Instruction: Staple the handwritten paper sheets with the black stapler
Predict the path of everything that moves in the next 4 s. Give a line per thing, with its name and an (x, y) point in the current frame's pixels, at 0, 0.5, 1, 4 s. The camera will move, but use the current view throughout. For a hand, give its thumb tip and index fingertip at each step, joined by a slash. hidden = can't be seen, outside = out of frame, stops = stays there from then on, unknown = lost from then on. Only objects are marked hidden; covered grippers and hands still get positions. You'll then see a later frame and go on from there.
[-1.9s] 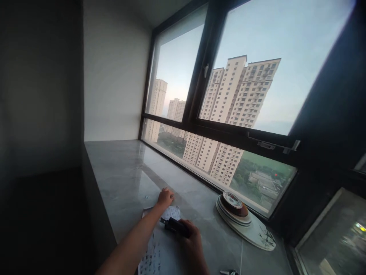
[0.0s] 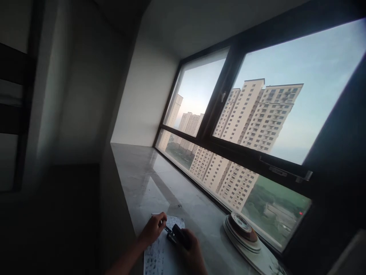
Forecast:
left hand: (166, 220)/(168, 222) (165, 218)/(168, 221) (167, 217)/(166, 218) (164, 241)/(168, 234)
right hand: (178, 240)/(180, 231) (177, 239)/(179, 231) (177, 238)/(179, 229) (185, 242)/(185, 231)

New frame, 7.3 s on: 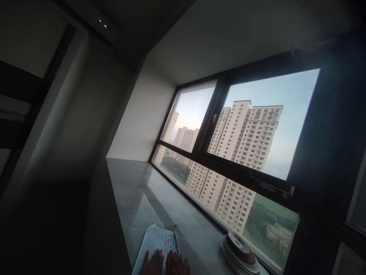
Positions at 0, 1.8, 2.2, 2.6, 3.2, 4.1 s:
black stapler: hidden hidden (193, 274) (192, 263) (190, 248) (183, 255)
handwritten paper sheets: (157, 251) (182, 247) stops
left hand: (162, 271)/(168, 255) outside/(174, 258) outside/(176, 258) outside/(174, 259) (174, 226)/(175, 218) (180, 225)/(184, 223)

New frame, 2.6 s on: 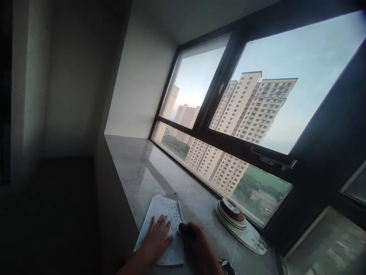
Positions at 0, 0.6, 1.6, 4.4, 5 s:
black stapler: (189, 225) (188, 214) (181, 219) (187, 217) (188, 215)
left hand: (173, 237)/(173, 221) (173, 197)/(174, 190) (179, 195)/(183, 193) (182, 193)/(182, 195) (180, 184)/(182, 183)

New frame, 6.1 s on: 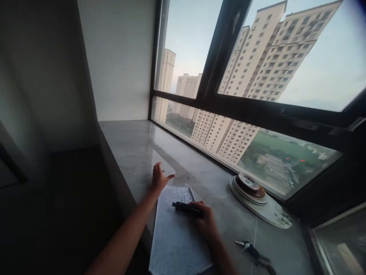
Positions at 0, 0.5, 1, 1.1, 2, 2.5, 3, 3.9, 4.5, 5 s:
small strip of staples: (189, 178) (189, 178) (189, 178) (189, 178) (189, 178) (184, 178) (174, 204) (173, 204) hidden hidden
left hand: (173, 175)/(161, 163) (162, 175)/(165, 174) (162, 176)/(164, 178) (163, 175)/(164, 178) (173, 175)/(177, 174) (180, 179)/(184, 182) (177, 197)/(177, 202) (177, 203)/(181, 202) (176, 207)/(179, 206) (176, 208)/(179, 207)

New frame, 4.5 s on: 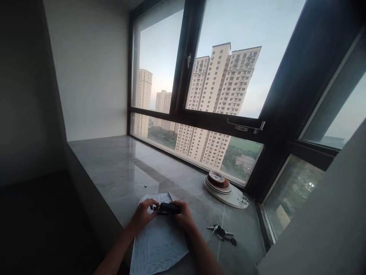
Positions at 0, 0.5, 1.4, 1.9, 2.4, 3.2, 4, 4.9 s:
black stapler: (169, 209) (171, 208) (172, 208) (172, 209) (173, 210) (171, 208) (178, 199) (193, 222)
handwritten paper sheets: (158, 237) (158, 237) (158, 237) (158, 237) (158, 237) (158, 237) (158, 237) (157, 218)
left hand: (156, 210)/(159, 208) (156, 211)/(159, 209) (158, 204)/(158, 204) (162, 211)/(162, 210) (161, 213)/(163, 212) (161, 209)/(164, 207) (152, 212)/(155, 210) (171, 234)/(176, 218)
right hand: (172, 214)/(167, 206) (172, 214)/(169, 205) (177, 212)/(173, 203) (177, 212)/(173, 204) (179, 212)/(174, 204) (175, 214)/(174, 204) (178, 201)/(179, 195) (185, 214)/(192, 225)

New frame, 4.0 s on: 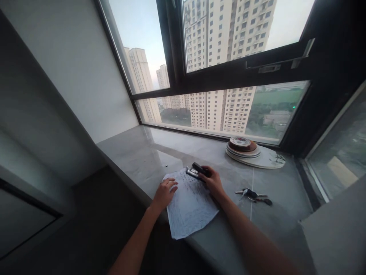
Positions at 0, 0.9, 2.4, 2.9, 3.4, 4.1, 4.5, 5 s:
black stapler: (198, 172) (218, 190) (217, 192) (202, 184) (189, 176) stops
handwritten paper sheets: (188, 204) (181, 191) (181, 198) stops
small strip of staples: (166, 166) (166, 166) (166, 166) (166, 166) (166, 166) (177, 163) (185, 160) (199, 164)
left hand: (176, 186)/(179, 185) (198, 203)/(200, 188) (204, 210)/(200, 185) (201, 203)/(199, 188) (196, 201)/(199, 204) (164, 170)/(169, 165) (185, 163)/(187, 159) (177, 175)/(180, 173)
right hand: (199, 173)/(199, 168) (207, 184)/(218, 192) (195, 188)/(195, 188) unknown

